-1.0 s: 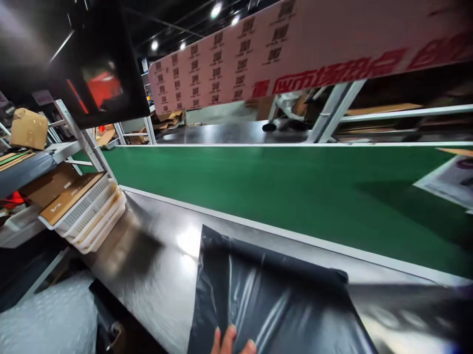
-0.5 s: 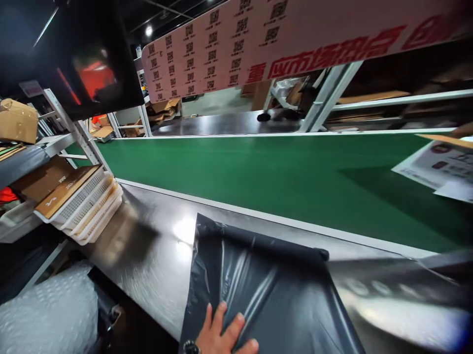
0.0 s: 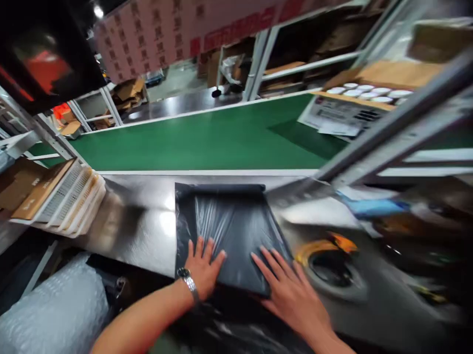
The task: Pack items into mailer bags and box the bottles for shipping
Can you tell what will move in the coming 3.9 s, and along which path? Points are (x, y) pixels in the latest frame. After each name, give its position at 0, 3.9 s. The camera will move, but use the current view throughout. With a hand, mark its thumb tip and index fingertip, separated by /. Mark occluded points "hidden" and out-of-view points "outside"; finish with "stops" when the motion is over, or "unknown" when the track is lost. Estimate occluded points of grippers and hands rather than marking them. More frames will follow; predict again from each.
left hand: (218, 281)/(220, 249) (162, 297)/(166, 274)
right hand: (249, 277)/(245, 251) (322, 285)/(325, 291)

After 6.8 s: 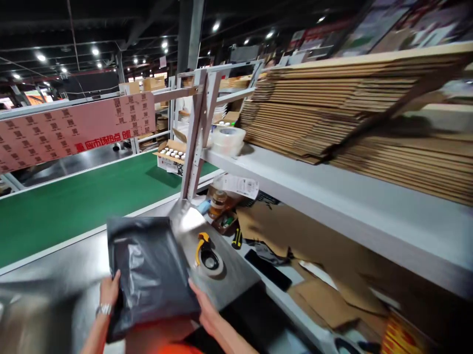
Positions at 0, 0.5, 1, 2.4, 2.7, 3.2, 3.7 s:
black plastic mailer bag package: (150, 272) (144, 265) (137, 257) (148, 268) (150, 266) (145, 273) (140, 274)
right hand: (187, 281)/(176, 287) (176, 246)/(190, 226) (140, 248)/(135, 227) (148, 249)/(156, 249) (149, 254)/(157, 247) (172, 254)/(169, 230) (140, 273)/(137, 250)

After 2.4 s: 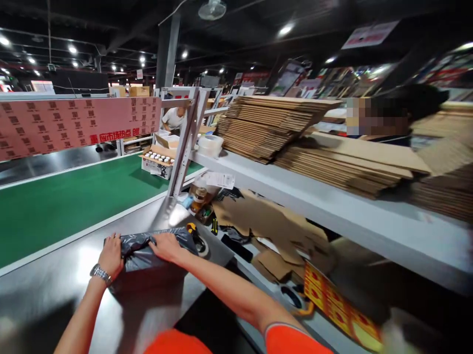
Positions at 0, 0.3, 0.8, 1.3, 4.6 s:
black plastic mailer bag package: (148, 260) (150, 258) (150, 262) (142, 266) (150, 270)
yellow tape dispenser with tape roll: (197, 239) (197, 239) (197, 239) (197, 239) (140, 235)
left hand: (119, 256)/(123, 238) (130, 254)/(125, 235) (132, 259)/(120, 239) (126, 264)/(115, 241) (225, 283)/(215, 255)
right hand: (148, 242)/(153, 241) (148, 246)/(154, 240) (175, 240)/(171, 219) (143, 264)/(137, 244) (135, 234)/(127, 227)

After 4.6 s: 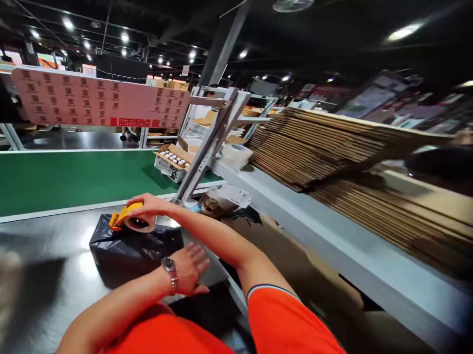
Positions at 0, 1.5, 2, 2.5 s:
black plastic mailer bag package: (135, 251) (133, 228) (119, 250) (122, 244)
yellow tape dispenser with tape roll: (135, 218) (187, 251) (161, 264) (158, 275)
left hand: (205, 290)/(205, 262) (120, 202)/(113, 197) (89, 237)/(83, 249) (95, 263)/(86, 271)
right hand: (130, 215)/(126, 208) (199, 247)/(195, 244) (172, 256)/(168, 257) (167, 260)/(162, 260)

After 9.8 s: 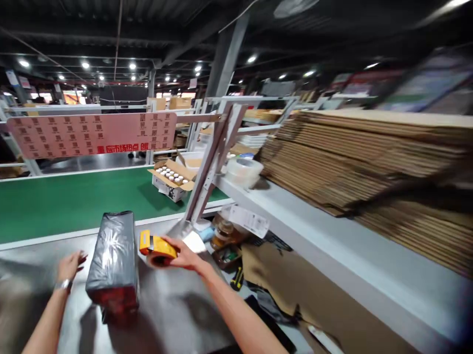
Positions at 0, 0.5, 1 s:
black plastic mailer bag package: (115, 264) (115, 264) (120, 232)
yellow tape dispenser with tape roll: (157, 249) (162, 252) (159, 226)
left hand: (80, 250)/(83, 253) (95, 258)/(92, 243) (129, 241)/(131, 225)
right hand: (162, 263)/(157, 238) (160, 263)/(158, 242) (163, 239)/(157, 225)

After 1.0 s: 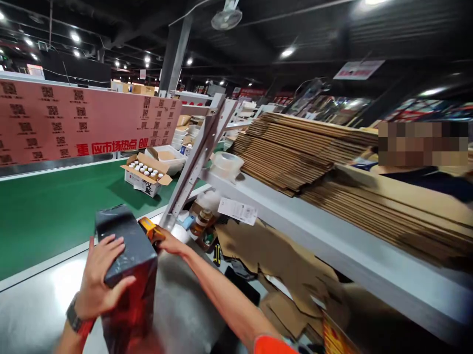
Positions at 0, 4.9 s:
black plastic mailer bag package: (127, 275) (134, 325)
yellow tape dispenser with tape roll: (150, 233) (187, 277)
left hand: (131, 274)/(127, 249) (136, 337)/(122, 314)

